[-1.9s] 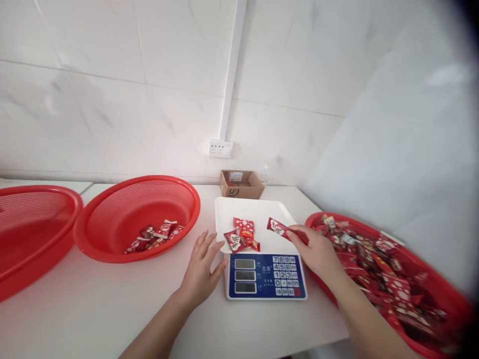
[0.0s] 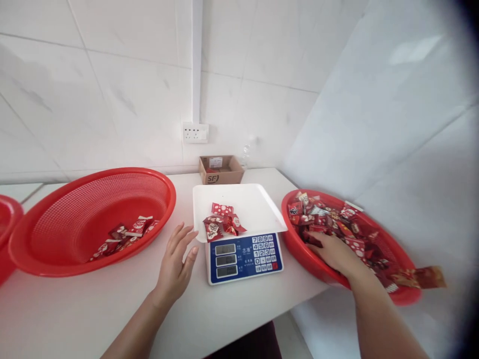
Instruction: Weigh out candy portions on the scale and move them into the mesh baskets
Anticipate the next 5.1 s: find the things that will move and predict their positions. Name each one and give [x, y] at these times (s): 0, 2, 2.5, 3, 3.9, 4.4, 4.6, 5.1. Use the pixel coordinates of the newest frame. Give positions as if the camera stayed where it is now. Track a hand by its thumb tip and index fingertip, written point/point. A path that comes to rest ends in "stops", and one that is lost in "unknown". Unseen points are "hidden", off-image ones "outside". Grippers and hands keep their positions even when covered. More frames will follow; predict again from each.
slim dark red candy packet: hidden hidden hidden hidden [341, 222] [334, 220] [283, 218] [228, 226]

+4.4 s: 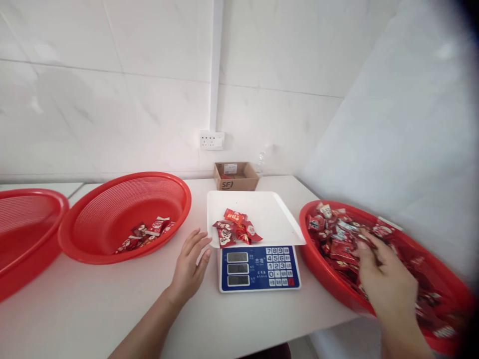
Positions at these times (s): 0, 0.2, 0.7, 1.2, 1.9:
slim dark red candy packet: [362, 237] [300, 229] [241, 233] [234, 230] [234, 230]
right hand: [359, 244]/[360, 232] [311, 240]/[308, 226] [243, 238]/[241, 220] [317, 256]/[316, 245] [314, 251]/[312, 242]

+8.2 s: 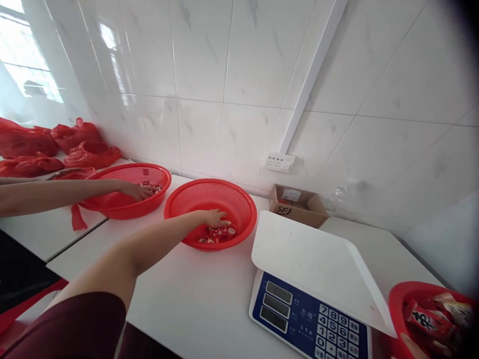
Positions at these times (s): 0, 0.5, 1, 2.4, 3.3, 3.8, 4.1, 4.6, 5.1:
red and yellow candy packet: hidden hidden hidden hidden [317, 252] [287, 239] [286, 239] [284, 246] [284, 246]
square red packet with black lettering: [427, 321] [427, 321] hidden hidden hidden hidden hidden hidden outside
left hand: [234, 226]/[229, 218] [232, 238]/[229, 232] [232, 219]/[233, 219] [253, 302]/[254, 302] [254, 301]/[257, 308] [253, 299]/[256, 307] [254, 301]/[256, 308] [254, 303]/[257, 303] [256, 300]/[256, 301]

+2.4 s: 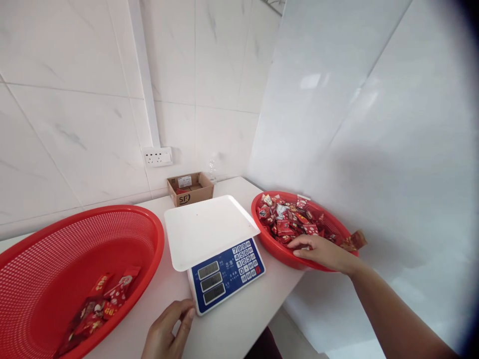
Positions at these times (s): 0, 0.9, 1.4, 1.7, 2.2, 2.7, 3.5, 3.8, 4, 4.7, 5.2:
red and yellow candy packet: hidden [216, 221] [196, 227] [195, 228] [196, 235] [196, 235] [196, 235] [196, 235] [196, 235] [181, 239] [181, 239]
square red packet with black lettering: hidden hidden hidden hidden hidden [285, 215] [219, 235] [219, 235] [219, 235] [198, 250] [200, 250]
small red and white candy: hidden hidden hidden hidden hidden hidden hidden [238, 234] [235, 230] [217, 231] [206, 232]
right hand: [292, 252]/[286, 247] [228, 215]/[225, 208] [199, 245]/[194, 235] [191, 245]/[187, 227] [267, 224]/[262, 215] [281, 214]/[281, 209] [216, 222]/[216, 219] [223, 213]/[220, 209] [229, 233]/[222, 221] [192, 240]/[187, 226] [266, 215]/[260, 206]

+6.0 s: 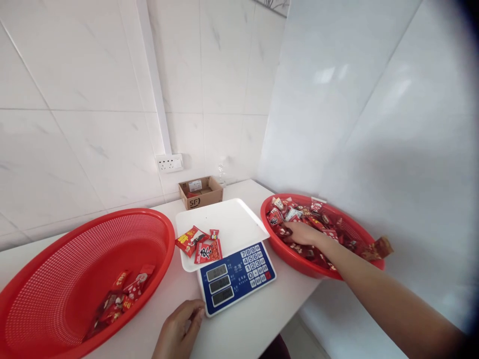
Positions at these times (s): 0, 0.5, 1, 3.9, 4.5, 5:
round red mesh basket: outside outside outside outside [88, 259] [88, 256]
long red candy packet: hidden [265, 215] [227, 235] stops
dark red packet with white label: hidden [276, 205] [228, 219] [207, 232] stops
left hand: [206, 309]/[209, 308] [205, 310]/[211, 309] [200, 310]/[208, 310] outside [3, 315]/[2, 311] [92, 263]/[81, 250]
right hand: [286, 238]/[282, 233] [268, 209]/[264, 210] [227, 222]/[224, 223] unknown

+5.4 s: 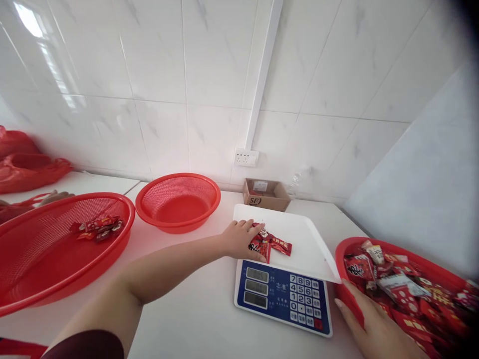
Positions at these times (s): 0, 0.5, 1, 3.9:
left hand: [269, 261]/[264, 222] [253, 234]/[254, 223] [208, 205]/[207, 200] unknown

